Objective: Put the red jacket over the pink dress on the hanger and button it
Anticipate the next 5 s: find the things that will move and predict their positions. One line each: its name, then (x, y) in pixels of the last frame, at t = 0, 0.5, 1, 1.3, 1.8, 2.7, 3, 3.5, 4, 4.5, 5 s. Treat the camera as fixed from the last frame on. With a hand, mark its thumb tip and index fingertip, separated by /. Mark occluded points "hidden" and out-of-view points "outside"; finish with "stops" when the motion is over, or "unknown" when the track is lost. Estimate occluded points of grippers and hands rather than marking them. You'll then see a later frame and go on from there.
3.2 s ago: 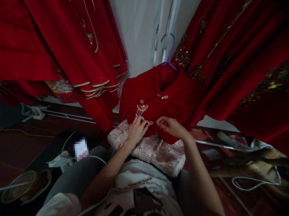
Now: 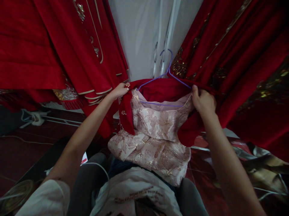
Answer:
red jacket with gold clasps: (158, 91) (121, 130) (121, 130) (121, 130) (121, 130) (121, 130) (121, 130) (121, 130) (121, 130) (121, 130) (122, 119)
pink brocade dress: (154, 138) (155, 137) (155, 137) (155, 139) (156, 148) (155, 145) (155, 145) (155, 140) (154, 138) stops
right hand: (193, 86)/(195, 93) (196, 90)/(197, 94) (204, 92)/(204, 94) (201, 110)/(203, 114) (186, 116)/(186, 118) (203, 106)/(203, 108) (196, 94)/(195, 96) (193, 89)/(193, 89) (191, 89)/(191, 90) (188, 90)/(190, 93) (187, 89)/(188, 93)

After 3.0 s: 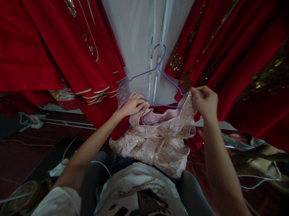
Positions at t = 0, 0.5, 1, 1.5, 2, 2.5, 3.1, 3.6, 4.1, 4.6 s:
red jacket with gold clasps: (120, 129) (120, 129) (120, 129) (120, 129) (121, 118) (122, 111) (127, 112) (141, 95) (137, 102) (146, 91)
pink brocade dress: (154, 140) (153, 135) (151, 133) (148, 133) (153, 129) (154, 128) (154, 129) (157, 132) (155, 135) (155, 135)
left hand: (147, 105)/(147, 105) (133, 86)/(134, 87) (120, 92)/(120, 93) (132, 83)/(131, 83) unknown
right hand: (194, 89)/(193, 90) (190, 83)/(190, 84) (188, 84)/(189, 85) (185, 85)/(188, 88) (184, 84)/(186, 88) (183, 84)/(186, 88) (189, 83)/(191, 86) (187, 82)/(189, 88) (166, 86)/(167, 92) unknown

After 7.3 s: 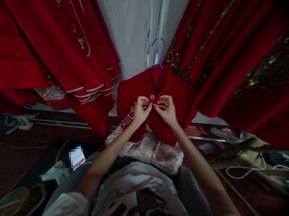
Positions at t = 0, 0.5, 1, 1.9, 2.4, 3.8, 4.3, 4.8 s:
left hand: (152, 104)/(148, 101) (150, 105)/(151, 101) (154, 101)/(154, 101) (152, 104)/(152, 105) (147, 111)/(150, 117) (136, 107)/(133, 106) (140, 112)/(140, 107) (140, 109)/(140, 106)
right hand: (155, 105)/(161, 99) (157, 102)/(158, 98) (157, 100)/(157, 95) (163, 111)/(166, 103) (156, 119)/(157, 115) (144, 110)/(147, 106) (143, 111)/(143, 109) (142, 108)/(143, 105)

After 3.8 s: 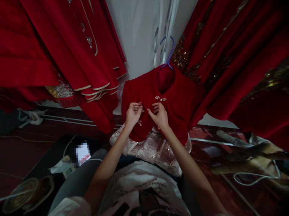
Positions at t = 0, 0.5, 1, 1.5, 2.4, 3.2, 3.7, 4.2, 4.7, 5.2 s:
left hand: (141, 106)/(139, 105) (145, 111)/(145, 107) (146, 109)/(145, 106) (144, 108)/(144, 107) (141, 125)/(142, 123) (145, 126)/(145, 124) (146, 126)/(145, 124) (140, 123)/(139, 118) (146, 128)/(147, 125) (147, 127)/(147, 127)
right hand: (149, 109)/(153, 106) (148, 110)/(149, 108) (148, 107)/(148, 105) (147, 107)/(147, 105) (158, 126)/(157, 122) (151, 128)/(150, 123) (148, 123)/(146, 122) (154, 120)/(151, 119) (153, 125)/(151, 124) (149, 127)/(151, 126)

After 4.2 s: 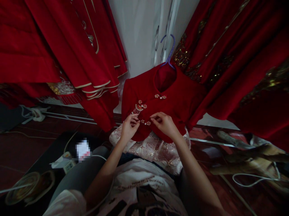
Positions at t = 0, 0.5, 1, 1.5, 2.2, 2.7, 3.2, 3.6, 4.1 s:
red jacket with gold clasps: (157, 104) (157, 104) (158, 104) (158, 105) (160, 105) (161, 107) (159, 105) (161, 85) (163, 88)
left hand: (139, 121)/(139, 116) (146, 126)/(146, 124) (146, 125)/(146, 125) (144, 108)/(145, 105) (158, 103)/(160, 96) (164, 98)/(164, 97) (155, 95)/(160, 87) (128, 83)/(125, 69) unknown
right hand: (153, 119)/(151, 118) (153, 124)/(151, 123) (148, 125)/(150, 124) (155, 128)/(157, 126) (159, 131)/(161, 129) (166, 125)/(164, 123) (156, 89)/(165, 82) (179, 91)/(194, 83) (208, 71)/(203, 86)

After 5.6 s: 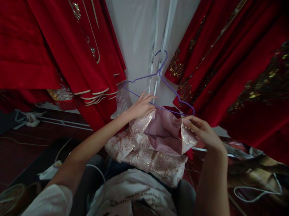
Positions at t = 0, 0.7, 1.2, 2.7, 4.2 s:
red jacket with gold clasps: (172, 110) (172, 110) (172, 110) (172, 110) (133, 105)
pink brocade dress: (153, 146) (155, 144) (154, 144) (147, 137) (152, 142)
left hand: (154, 110)/(154, 110) (143, 107)/(142, 110) (144, 108)/(143, 111) (124, 86)/(125, 92) (157, 82)/(158, 84)
right hand: (183, 123)/(180, 123) (195, 119)/(195, 119) (194, 113)/(194, 111) (191, 92)/(193, 98) (186, 92)/(190, 99)

